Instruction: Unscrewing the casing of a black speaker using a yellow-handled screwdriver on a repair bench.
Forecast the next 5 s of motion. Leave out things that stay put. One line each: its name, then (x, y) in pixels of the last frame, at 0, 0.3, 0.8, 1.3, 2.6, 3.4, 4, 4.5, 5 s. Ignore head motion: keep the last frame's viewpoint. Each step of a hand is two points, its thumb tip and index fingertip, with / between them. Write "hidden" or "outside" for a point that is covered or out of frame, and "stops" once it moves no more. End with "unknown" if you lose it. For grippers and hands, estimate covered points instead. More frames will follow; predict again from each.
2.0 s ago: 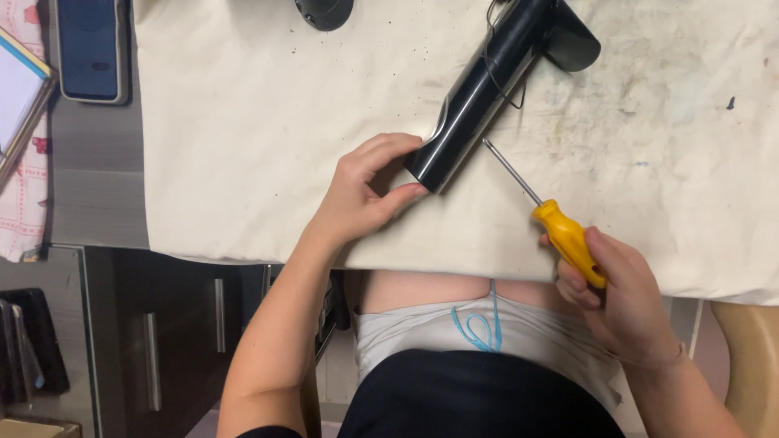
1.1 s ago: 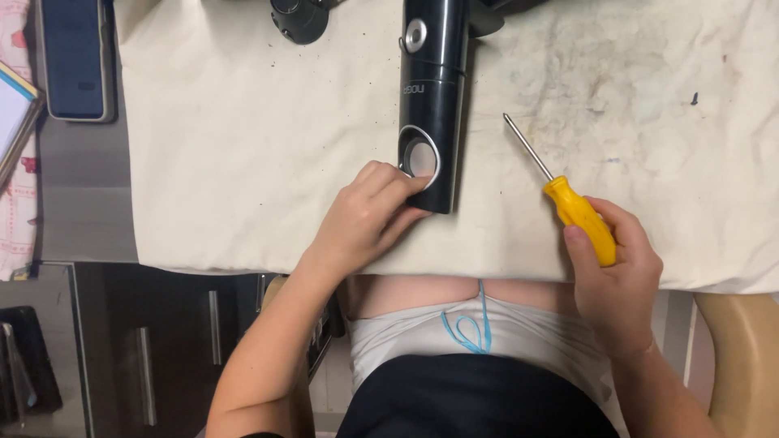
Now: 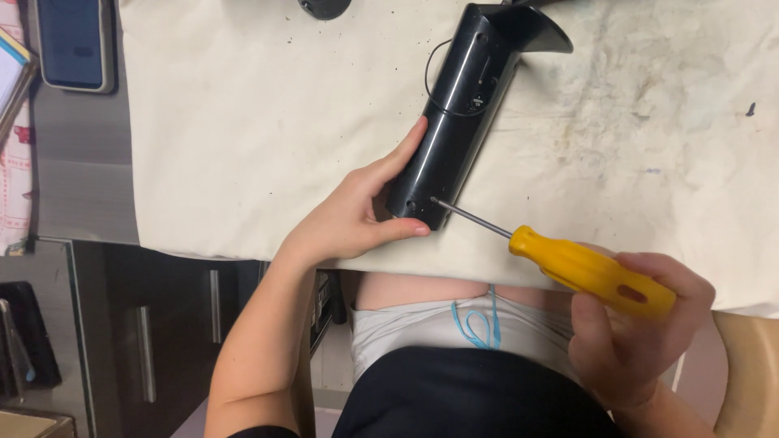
black speaker with stand: (460, 119) (460, 117) (467, 112) (464, 120) (468, 110) (468, 114) (464, 100) (478, 107) (479, 107)
yellow-handled screwdriver: (548, 251) (533, 253) (506, 270) (533, 282) (543, 250) (516, 272) (533, 245) (532, 251) (529, 256)
left hand: (430, 227)/(423, 122) (419, 220)/(422, 124) (433, 226)/(431, 126) (451, 240)/(417, 140) (469, 219)/(478, 206) (457, 210)/(420, 155) (464, 223)/(415, 152) (445, 211)/(423, 151) (442, 214)/(424, 150)
right hand: (599, 299)/(640, 263) (571, 296)/(625, 265) (531, 317)/(571, 278) (562, 340)/(584, 263) (608, 231)/(588, 251) (538, 332)/(546, 279) (632, 267)/(579, 263) (563, 286)/(553, 254) (560, 290)/(565, 255)

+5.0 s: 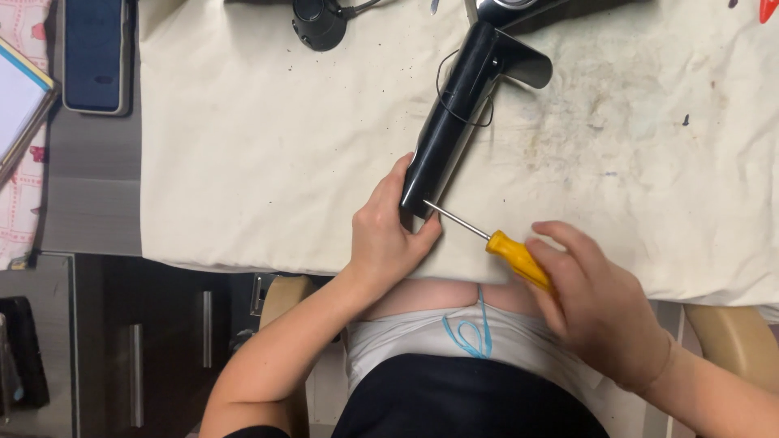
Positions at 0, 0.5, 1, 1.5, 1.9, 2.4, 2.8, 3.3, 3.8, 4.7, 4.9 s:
black speaker with stand: (454, 119) (450, 113) (449, 109) (450, 124) (446, 129) (446, 126) (448, 120) (440, 107) (446, 108) (447, 106) (452, 107)
yellow-handled screwdriver: (504, 247) (489, 250) (480, 258) (544, 233) (550, 216) (491, 197) (436, 200) (501, 232) (498, 223) (499, 235) (516, 229)
left hand: (427, 215)/(408, 157) (415, 212)/(400, 153) (416, 204)/(401, 139) (405, 206)/(398, 143) (400, 205)/(394, 142) (404, 203)/(397, 152) (409, 204)/(396, 147) (417, 196)/(394, 148) (417, 197)/(395, 147) (434, 199)/(402, 149) (446, 208)/(405, 150)
right hand: (533, 276)/(535, 243) (514, 269)/(507, 223) (497, 263)/(466, 274) (548, 272)/(554, 244) (556, 262)/(603, 236) (525, 210)/(589, 197) (449, 224)/(504, 213) (546, 251)/(530, 229) (526, 254)/(523, 215) (537, 229)/(501, 274) (540, 252)/(538, 226)

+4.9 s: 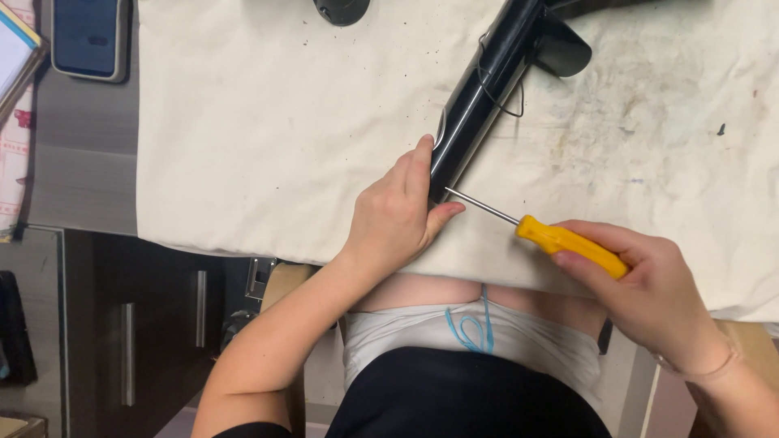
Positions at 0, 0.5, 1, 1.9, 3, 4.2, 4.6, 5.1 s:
black speaker with stand: (481, 97) (461, 85) (473, 89) (481, 92) (489, 97) (494, 110) (475, 117) (473, 113)
yellow-handled screwdriver: (536, 231) (512, 222) (522, 226) (519, 237) (532, 237) (602, 183) stops
left hand: (465, 205)/(426, 141) (443, 180)/(419, 138) (448, 190)/(427, 137) (454, 185)/(429, 139) (450, 196)/(437, 144) (446, 213)/(439, 169) (456, 230)/(450, 204) (458, 225)/(455, 200)
right hand: (561, 258)/(559, 230) (539, 249)/(539, 221) (549, 245)/(524, 226) (548, 235)/(503, 262) (541, 240)/(514, 245) (488, 238)/(524, 173) (459, 237)/(496, 175) (475, 235)/(494, 187)

